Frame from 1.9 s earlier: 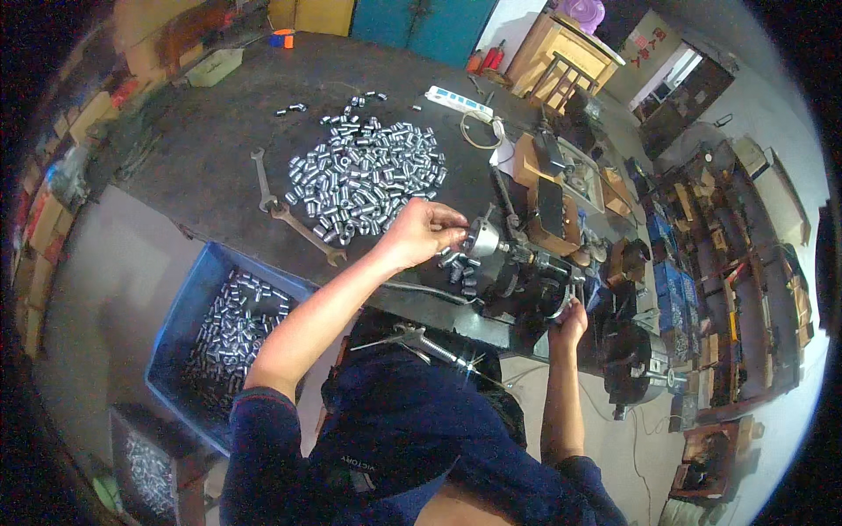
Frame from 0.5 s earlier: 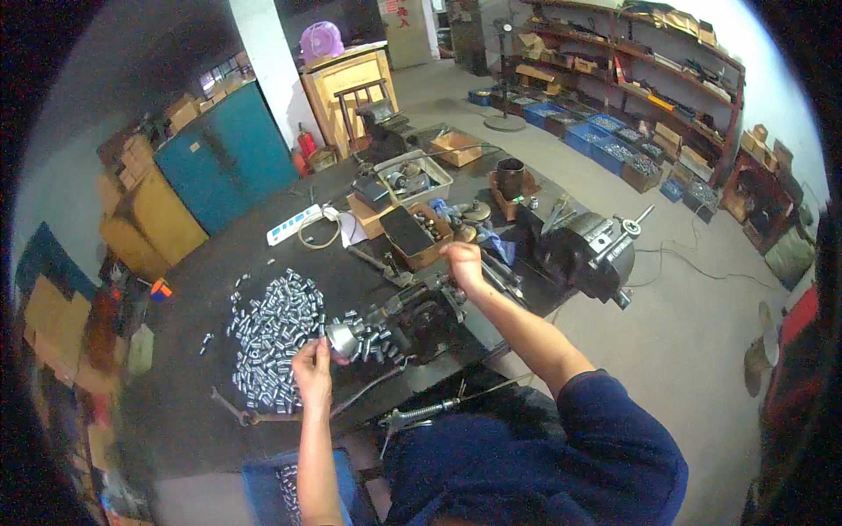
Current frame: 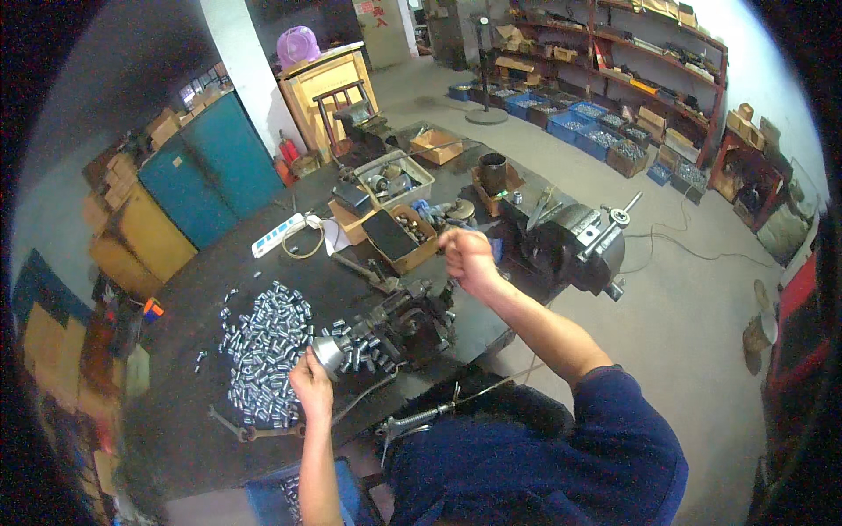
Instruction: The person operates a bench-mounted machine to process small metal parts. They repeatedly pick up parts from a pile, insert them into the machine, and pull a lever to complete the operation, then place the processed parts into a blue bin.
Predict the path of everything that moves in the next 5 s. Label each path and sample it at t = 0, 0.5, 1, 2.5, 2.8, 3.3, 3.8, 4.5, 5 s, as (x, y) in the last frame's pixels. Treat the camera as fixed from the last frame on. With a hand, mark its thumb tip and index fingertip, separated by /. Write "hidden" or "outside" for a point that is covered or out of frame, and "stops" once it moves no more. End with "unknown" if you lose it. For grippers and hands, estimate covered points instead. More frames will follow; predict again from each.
machine crank handwheel: (443, 292) (452, 306) (452, 290) (464, 292) stops
silver conical chuck: (329, 354) (341, 350) (348, 338) (344, 342) (344, 342) (346, 339) (342, 341) (349, 338) (358, 328)
small metal sleeve: hidden hidden hidden (345, 368) (331, 351) stops
left hand: (308, 352)/(321, 364) (319, 349)/(329, 365) (319, 346)/(330, 365) (347, 380)/(343, 372) (326, 359)/(326, 345) (325, 349)/(333, 346) (324, 349)/(330, 342) (325, 351)/(335, 352) (329, 353)/(331, 344)
right hand: (452, 243)/(443, 244) (489, 259)/(481, 267) (448, 220)/(440, 227) (480, 276)/(475, 281) (482, 274)/(476, 280) (494, 260)/(485, 269) (475, 223)/(463, 235) (466, 221)/(457, 227) (444, 219)/(435, 225)

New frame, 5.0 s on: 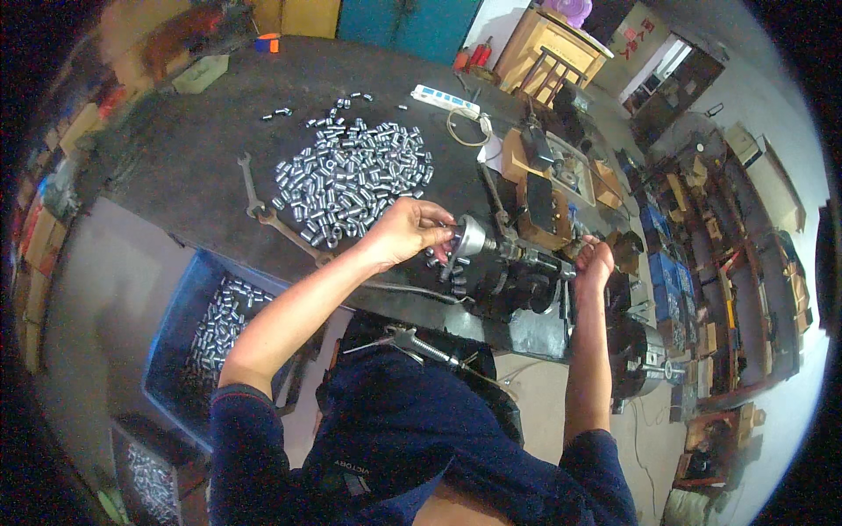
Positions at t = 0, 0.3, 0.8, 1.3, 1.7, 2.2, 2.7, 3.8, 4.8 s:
small metal sleeve: (454, 234) (456, 231) (451, 231) (446, 231) (444, 228) (324, 260) hidden hidden hidden
small metal sleeve: hidden hidden hidden hidden hidden hidden hidden (413, 240) (457, 235)
left hand: (449, 232)/(454, 227) (455, 223)/(444, 237) (455, 222)/(442, 232) (450, 222)/(437, 237) (447, 220)/(432, 233) (317, 248)/(313, 272) (283, 280)/(282, 277) (401, 260)/(396, 259) (449, 231)/(454, 227)
right hand: (597, 241)/(588, 236) (569, 265)/(562, 264) (615, 255)/(604, 251) (586, 302)/(578, 301) (590, 242)/(581, 242) (570, 289)/(558, 290) (618, 282)/(606, 279) (572, 298)/(565, 296) (590, 306)/(578, 303)

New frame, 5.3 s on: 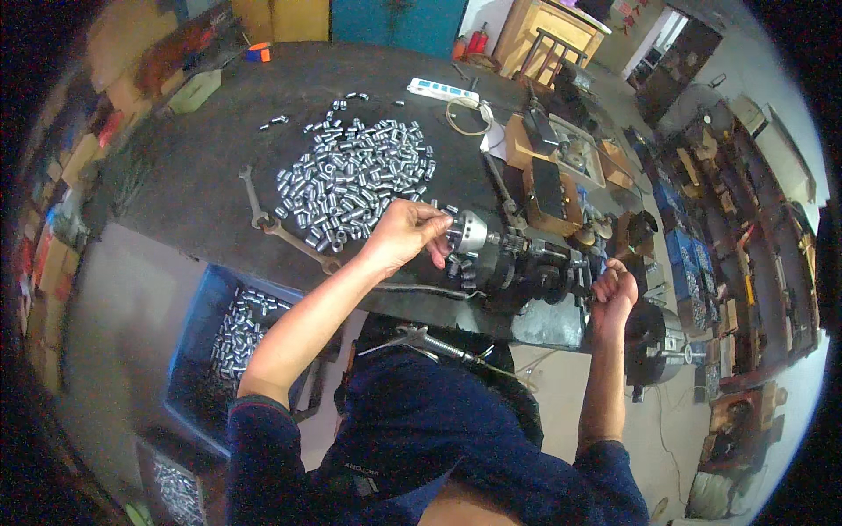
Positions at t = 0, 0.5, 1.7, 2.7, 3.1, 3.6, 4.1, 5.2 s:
machine crank handwheel: (570, 280) (559, 282) (564, 280) (563, 280) (556, 295) (570, 290) stops
silver conical chuck: (470, 231) (458, 233) (472, 231) (443, 235) (429, 231) (473, 232) stops
small metal sleeve: (453, 229) (448, 228) (458, 229) (439, 225) (328, 256) hidden hidden hidden
left hand: (449, 223)/(451, 234) (446, 220)/(449, 227) (463, 219)/(447, 233) (441, 213)/(428, 239) (323, 243)/(318, 271) (249, 348)/(240, 353) (304, 259)/(302, 258) (453, 272)/(454, 257)
right hand: (624, 264)/(613, 263) (594, 226)/(583, 223) (586, 235)/(577, 234) (612, 239)/(604, 232) (583, 301)/(578, 294) (608, 386)/(612, 347) (527, 473)/(528, 426) (597, 331)/(593, 312)

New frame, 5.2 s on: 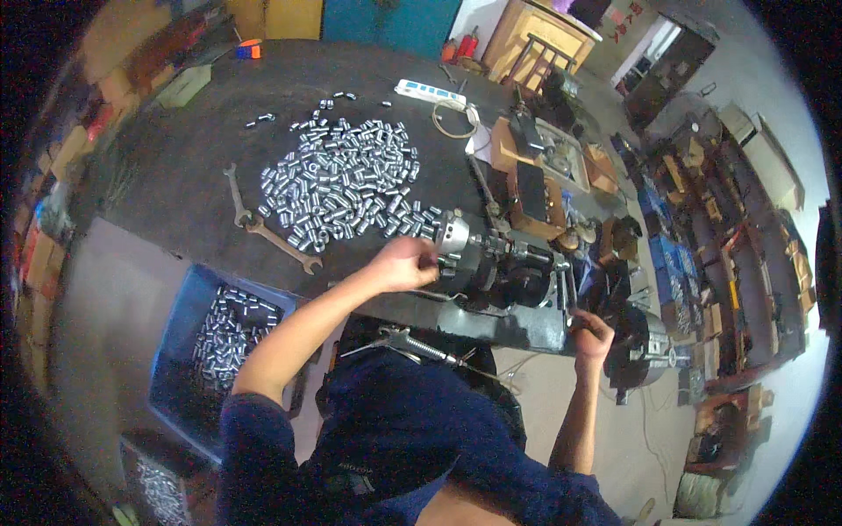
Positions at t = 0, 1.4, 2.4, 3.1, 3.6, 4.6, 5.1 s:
small metal sleeve: (433, 266) (442, 227) (436, 227) (429, 230) (388, 217) hidden hidden
left hand: (434, 273)/(435, 258) (440, 230)/(443, 226) (438, 217)/(421, 235) (431, 217)/(411, 236) (386, 212)/(376, 237) (419, 271)/(415, 265) (410, 271)/(418, 262)
right hand: (579, 332)/(575, 313) (577, 291)/(569, 286) (584, 289)/(575, 288) (613, 252)/(601, 248) (565, 262)/(555, 265) (561, 282)/(555, 279) (562, 287)/(555, 283)

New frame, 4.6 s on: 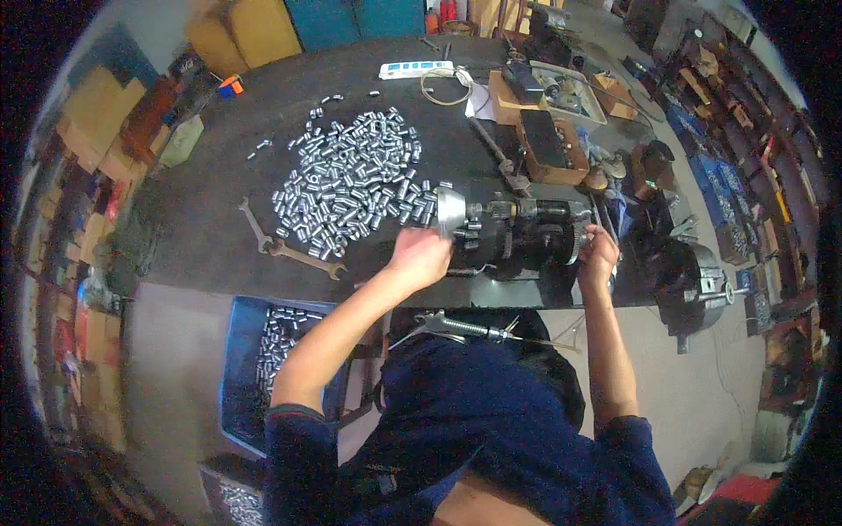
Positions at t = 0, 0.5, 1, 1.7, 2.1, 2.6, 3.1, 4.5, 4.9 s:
silver conical chuck: (451, 210) (453, 208) (457, 206) (458, 206) (468, 202) (453, 210) (461, 204) (457, 205) (457, 210)
small metal sleeve: hidden (445, 235) (431, 202) (442, 207) (438, 206) (434, 208) (436, 206) hidden hidden
left hand: (442, 250)/(437, 246) (433, 253)/(440, 241) (424, 203)/(428, 198) (436, 205)/(438, 199) (435, 197)/(434, 217) (434, 198)/(427, 218) (432, 194)/(424, 215) (412, 245)/(409, 235) (422, 250)/(420, 239)
right hand: (596, 228)/(589, 227) (599, 234)/(591, 231) (602, 230)/(594, 231) (640, 207)/(628, 210) (589, 192)/(583, 193) (632, 230)/(616, 233) (604, 165)/(594, 166) (598, 214)/(590, 213) (598, 231)/(590, 230)

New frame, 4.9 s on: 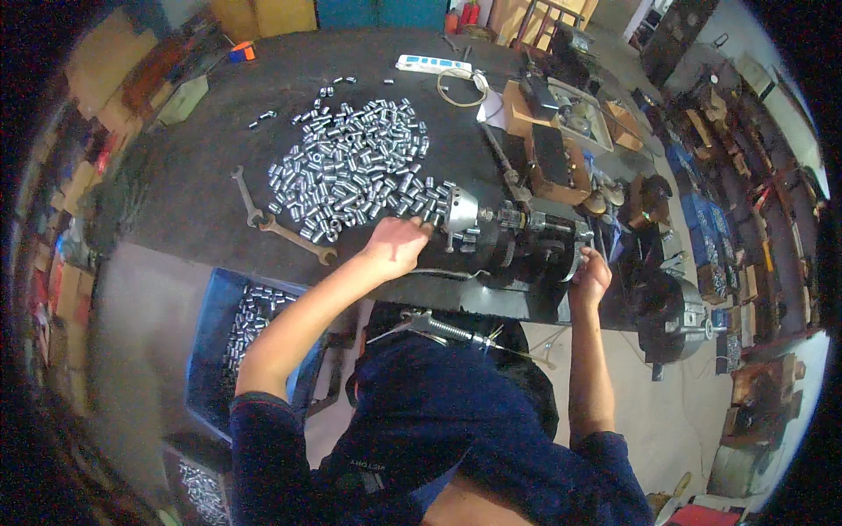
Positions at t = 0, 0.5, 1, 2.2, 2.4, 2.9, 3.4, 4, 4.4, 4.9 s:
machine crank handwheel: (574, 262) (579, 257) (579, 264) (573, 250) (577, 259) (576, 259) (578, 255) (578, 254) (575, 257) (578, 240)
silver conical chuck: (460, 210) (473, 204) (472, 214) (466, 205) (471, 207) (464, 210) (464, 209) (464, 211) (465, 209) (480, 198)
small metal sleeve: (429, 225) (448, 202) (449, 208) (447, 203) (451, 205) (445, 207) (446, 206) (447, 205) (448, 206) (454, 200)
left hand: (419, 245)/(419, 234) (442, 199)/(448, 195) (446, 198)/(447, 204) (446, 201)/(448, 199) (448, 205)/(452, 200) (443, 206)/(445, 206) (445, 195)/(441, 220) (447, 193)/(439, 212) (450, 190)/(442, 210) (452, 188)/(443, 209)
right hand: (592, 253)/(585, 250) (597, 252)/(589, 252) (604, 260)/(593, 259) (590, 219)/(583, 219) (609, 260)/(598, 260) (634, 248)/(620, 249) (643, 226)/(629, 226) (635, 206)/(624, 205) (641, 225)/(627, 223) (600, 203)/(593, 201)

